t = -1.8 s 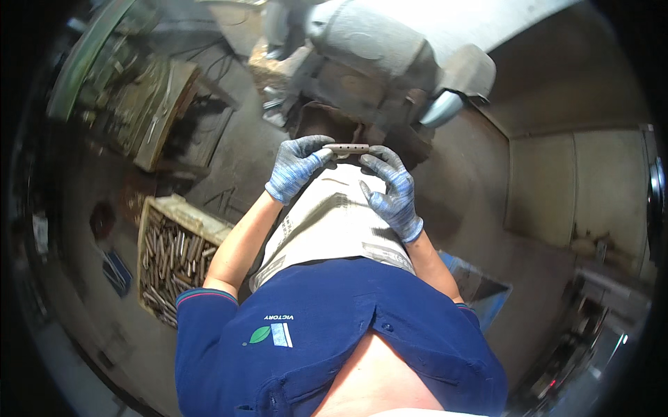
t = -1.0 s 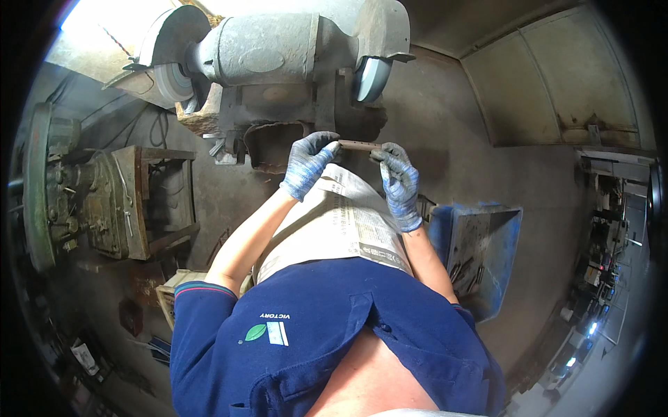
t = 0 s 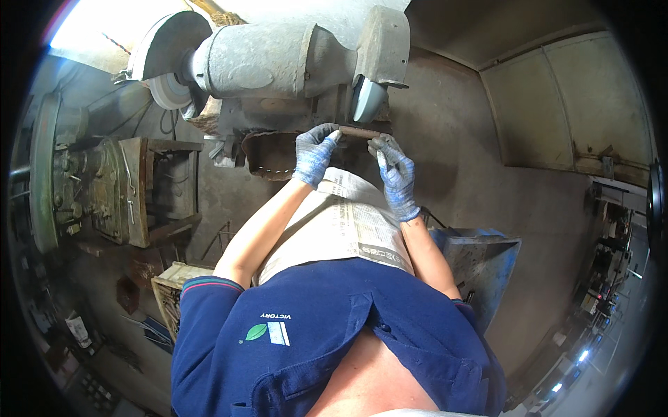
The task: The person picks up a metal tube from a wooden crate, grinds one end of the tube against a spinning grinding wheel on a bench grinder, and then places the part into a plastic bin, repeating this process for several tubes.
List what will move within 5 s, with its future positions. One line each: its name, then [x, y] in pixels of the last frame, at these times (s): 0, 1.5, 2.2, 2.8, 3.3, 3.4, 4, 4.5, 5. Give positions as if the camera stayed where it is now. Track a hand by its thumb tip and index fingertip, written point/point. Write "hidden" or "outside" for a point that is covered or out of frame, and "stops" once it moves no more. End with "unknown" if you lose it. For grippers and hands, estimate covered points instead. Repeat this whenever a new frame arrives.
rusty metal tube with holes: [358, 132] [344, 123] [357, 155] [358, 141] [370, 130] [361, 128] [359, 126] [351, 124] [348, 140]
left hand: [340, 133]/[342, 129] [326, 121]/[329, 121] [333, 144]/[334, 146] [337, 141]/[339, 138] [353, 127]/[356, 125] [345, 125]/[347, 123] [344, 124]/[346, 123] [334, 120]/[337, 122] [326, 142]/[327, 135]
right hand: [379, 151]/[375, 142] [369, 136]/[359, 132] [369, 194]/[373, 171] [378, 165]/[375, 152] [389, 144]/[385, 138] [382, 143]/[378, 137] [383, 141]/[376, 136] [375, 137]/[366, 134] [375, 167]/[369, 152]

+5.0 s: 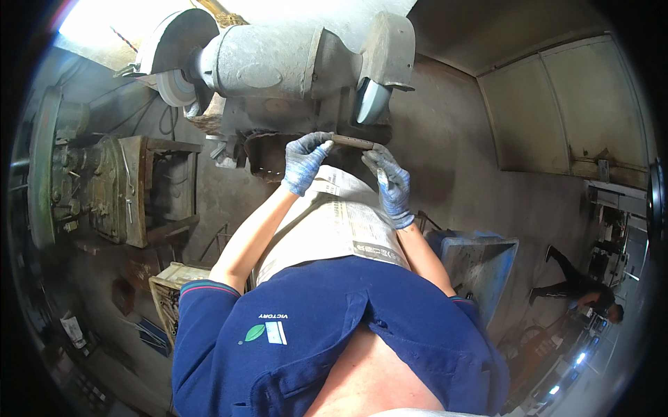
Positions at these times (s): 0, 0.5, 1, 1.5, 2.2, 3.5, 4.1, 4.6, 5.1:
rusty metal tube with holes: [352, 142] [359, 149] [369, 131] [345, 124] [395, 200] hidden hidden hidden hidden
rusty metal tube with holes: hidden hidden hidden hidden hidden hidden hidden [167, 316] [304, 203]
left hand: [329, 143]/[331, 137] [334, 152]/[336, 141] [352, 129]/[353, 127] [330, 126]/[331, 124] [367, 191]/[373, 180] [190, 317]/[185, 312] [191, 323]/[189, 320] [174, 320]/[172, 318] [295, 209]/[295, 194]
right hand: [378, 168]/[372, 154] [376, 184]/[379, 162] [391, 147]/[386, 140] [368, 142]/[364, 134] [382, 248]/[408, 221] [417, 198]/[414, 188] [416, 202]/[414, 194] [412, 200]/[411, 194] [329, 230]/[326, 208]

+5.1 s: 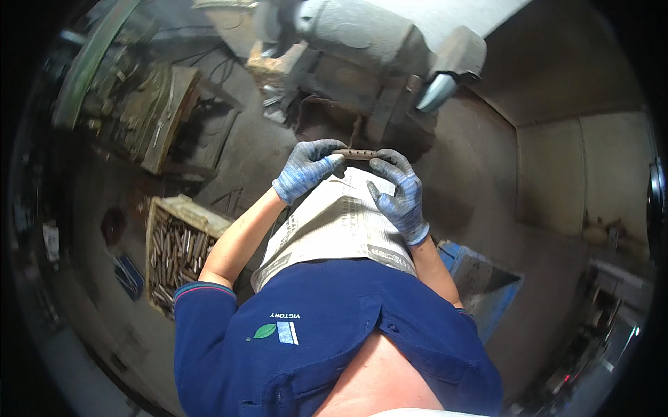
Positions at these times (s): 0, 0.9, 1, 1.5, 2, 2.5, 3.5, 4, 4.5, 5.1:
rusty metal tube with holes: [355, 154] [415, 137] [416, 134] [417, 124] [419, 125] [400, 114] [404, 118] [416, 133] [420, 129] [417, 124]
left hand: [343, 158]/[345, 148] [394, 131]/[397, 127] [395, 130]/[397, 125] [401, 119]/[403, 116] [406, 119]/[408, 117] [386, 111]/[387, 110] [385, 114]/[387, 112] [394, 119]/[396, 121] [401, 120]/[401, 120] [399, 116]/[400, 120]
right hand: [372, 185]/[375, 162] [423, 163]/[428, 150] [424, 160]/[428, 148] [424, 147]/[428, 136] [432, 145]/[432, 137] [417, 134]/[415, 127] [417, 142]/[416, 131] [415, 175]/[431, 150] [432, 161]/[435, 145] [433, 145]/[431, 135]

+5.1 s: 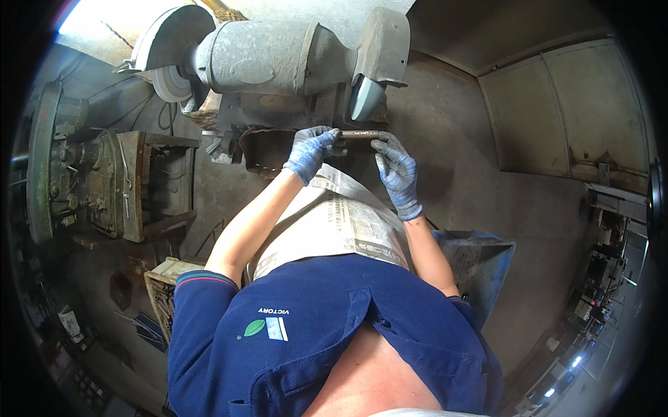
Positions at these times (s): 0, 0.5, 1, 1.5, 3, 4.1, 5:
rusty metal tube with holes: [358, 134] [365, 127] [343, 121] [349, 136] [359, 126] [339, 123] [455, 253]
left hand: [336, 131]/[340, 133] [346, 122]/[351, 124] [325, 117]/[328, 117] [324, 131]/[328, 132] [344, 125]/[346, 124] [321, 125]/[323, 123] [348, 193]/[350, 184]
right hand: [380, 153]/[376, 142] [386, 141]/[382, 136] [367, 136]/[359, 131] [366, 165]/[367, 147] [381, 146]/[376, 137] [364, 142]/[357, 134] [442, 282]/[457, 273]

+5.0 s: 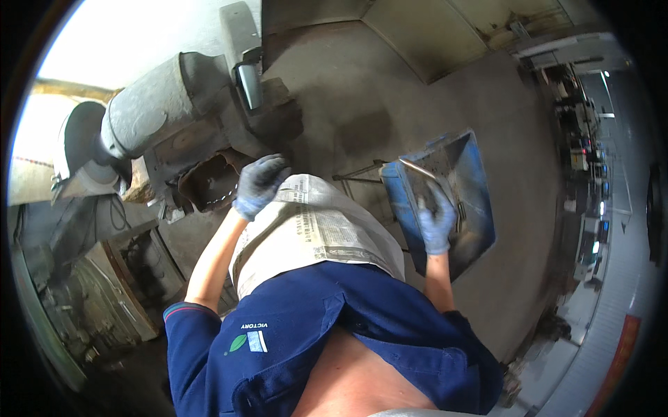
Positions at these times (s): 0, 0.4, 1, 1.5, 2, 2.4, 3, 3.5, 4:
rusty metal tube with holes: hidden hidden hidden hidden hidden [200, 352] [177, 340] [245, 195] [262, 149]
left hand: [287, 173]/[284, 164] [192, 243]/[191, 242] [215, 368]/[212, 370] [188, 361]/[186, 366] [198, 356]/[190, 356] [199, 354]/[195, 357] [175, 351]/[174, 349] [222, 197]/[228, 197] [244, 161]/[246, 157]
right hand: [421, 201]/[430, 185] [422, 160]/[421, 150] [306, 156]/[298, 149] [318, 160]/[310, 154] [324, 172]/[317, 166] [320, 172]/[315, 168] [303, 204]/[291, 192] [266, 216]/[256, 200] [285, 163]/[278, 154]

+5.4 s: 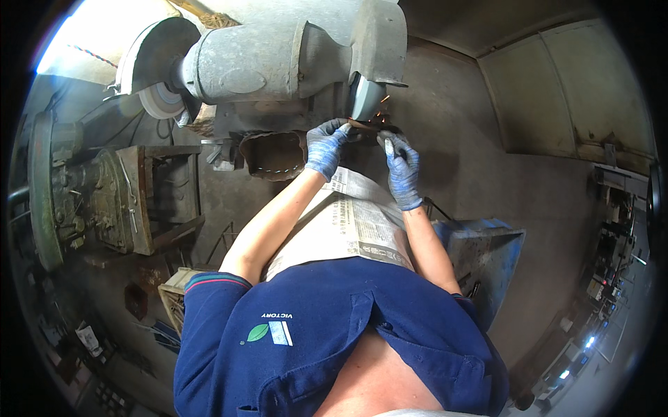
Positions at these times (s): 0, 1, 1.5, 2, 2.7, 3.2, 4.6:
rusty metal tube with holes: [363, 127] [363, 128] [339, 120] [351, 161] [362, 154] [363, 131] [341, 119]
left hand: [348, 125]/[351, 122] [347, 121]/[349, 121] [322, 120]/[325, 119] [324, 166]/[327, 156] [337, 152]/[340, 147] [343, 133]/[345, 129] [325, 117]/[328, 118]
right hand: [383, 141]/[382, 135] [386, 136]/[378, 139] [369, 135]/[358, 129] [370, 202]/[375, 174] [385, 194]/[382, 169] [384, 152]/[381, 141] [369, 134]/[360, 127]

